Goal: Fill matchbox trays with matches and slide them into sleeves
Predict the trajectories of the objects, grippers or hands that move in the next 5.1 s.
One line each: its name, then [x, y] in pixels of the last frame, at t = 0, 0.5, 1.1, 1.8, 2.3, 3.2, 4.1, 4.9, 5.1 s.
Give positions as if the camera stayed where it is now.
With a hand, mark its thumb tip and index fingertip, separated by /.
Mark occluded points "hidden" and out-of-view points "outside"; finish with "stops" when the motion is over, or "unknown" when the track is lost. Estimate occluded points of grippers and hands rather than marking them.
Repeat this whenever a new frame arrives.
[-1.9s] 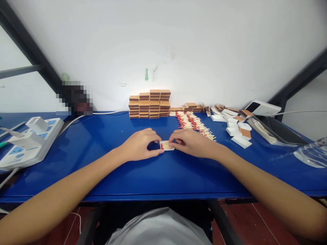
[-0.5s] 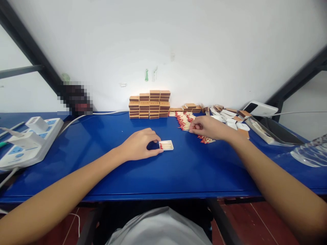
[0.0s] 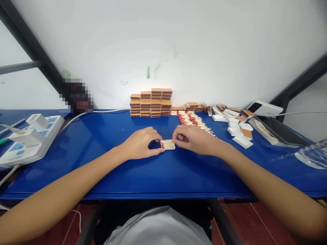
red-tipped match: hidden hidden [186, 131] [180, 131] [168, 142] hidden hidden hidden hidden
red-tipped match: hidden hidden hidden hidden hidden [184, 131] [169, 142] hidden hidden
right hand: [174, 141]/[176, 143] [193, 126]/[196, 129] [190, 131]/[192, 133] [181, 132]/[184, 134] [174, 136]/[175, 138] [188, 132]/[189, 134] [175, 143]/[179, 145] [180, 129]/[182, 133] [191, 127]/[192, 130]

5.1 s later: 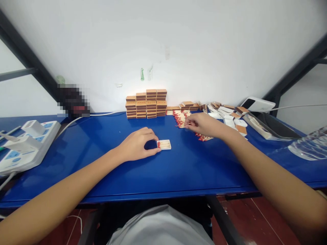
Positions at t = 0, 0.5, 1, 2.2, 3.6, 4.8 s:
red-tipped match: hidden [182, 127] [181, 129] [162, 142] hidden hidden
right hand: [187, 126]/[188, 129] [186, 127]/[187, 129] [186, 129]/[188, 131] [167, 141]/[169, 144] [186, 130]/[189, 132] [185, 129]/[189, 131]

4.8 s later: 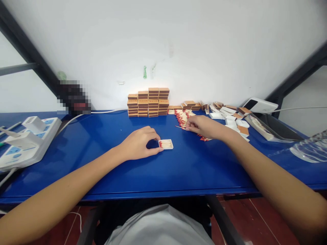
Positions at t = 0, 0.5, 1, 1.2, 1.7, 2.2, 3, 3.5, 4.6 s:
red-tipped match: [181, 127] [166, 141] hidden hidden hidden hidden hidden hidden hidden
right hand: [187, 128]/[190, 130] [170, 140]/[173, 141] [176, 132]/[177, 134] [182, 126]/[184, 128] [179, 127]/[181, 129] [186, 127]/[193, 130] [187, 128]/[191, 129] [188, 128]/[192, 129] [188, 129]/[189, 130]

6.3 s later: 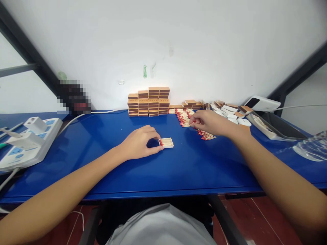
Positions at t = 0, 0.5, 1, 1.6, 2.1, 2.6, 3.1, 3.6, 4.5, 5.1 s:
red-tipped match: hidden [184, 126] [169, 135] hidden hidden hidden hidden hidden hidden hidden
red-tipped match: hidden hidden hidden hidden hidden hidden hidden hidden [183, 127] [165, 141]
right hand: [192, 124]/[193, 127] [188, 126]/[188, 128] [172, 135]/[174, 137] [190, 125]/[189, 127] [190, 124]/[189, 127] [189, 125]/[190, 128] [190, 124]/[191, 127] [189, 124]/[190, 127] [187, 126]/[188, 128] [169, 140]/[169, 143]

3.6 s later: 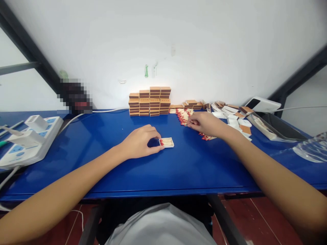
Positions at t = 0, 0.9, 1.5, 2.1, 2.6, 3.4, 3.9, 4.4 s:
red-tipped match: hidden [184, 127] [165, 140] hidden hidden hidden hidden hidden
red-tipped match: hidden hidden hidden hidden hidden [184, 126] [168, 139] [166, 140]
right hand: [190, 124]/[190, 127] [187, 126]/[189, 128] [170, 140]/[170, 143] [187, 126]/[186, 127] [188, 125]/[187, 127] [187, 126]/[188, 128] [172, 139]/[174, 140] [171, 140]/[173, 142]

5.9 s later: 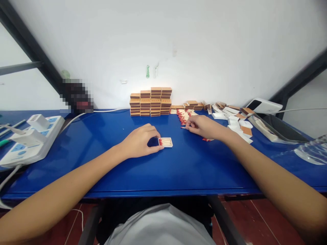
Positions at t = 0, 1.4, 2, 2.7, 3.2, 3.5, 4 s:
white matchbox tray: [166, 142] [165, 142] [164, 141] [162, 138] [161, 137] [161, 136] [161, 133]
brown matchbox sleeve: [192, 103] [192, 103] [190, 102] [176, 135] [173, 136] [173, 135] [172, 129]
left hand: [163, 148]/[161, 142] [163, 148]/[161, 141] [162, 146]/[158, 140] [162, 143]/[159, 138] [161, 142]/[159, 137] [161, 141]/[159, 136] [162, 140]/[159, 132]
right hand: [187, 128]/[190, 130] [180, 129]/[180, 132] [188, 103]/[195, 101] [175, 141]/[176, 134] [172, 142]/[174, 136] [172, 141]/[173, 135] [168, 135]/[165, 128]

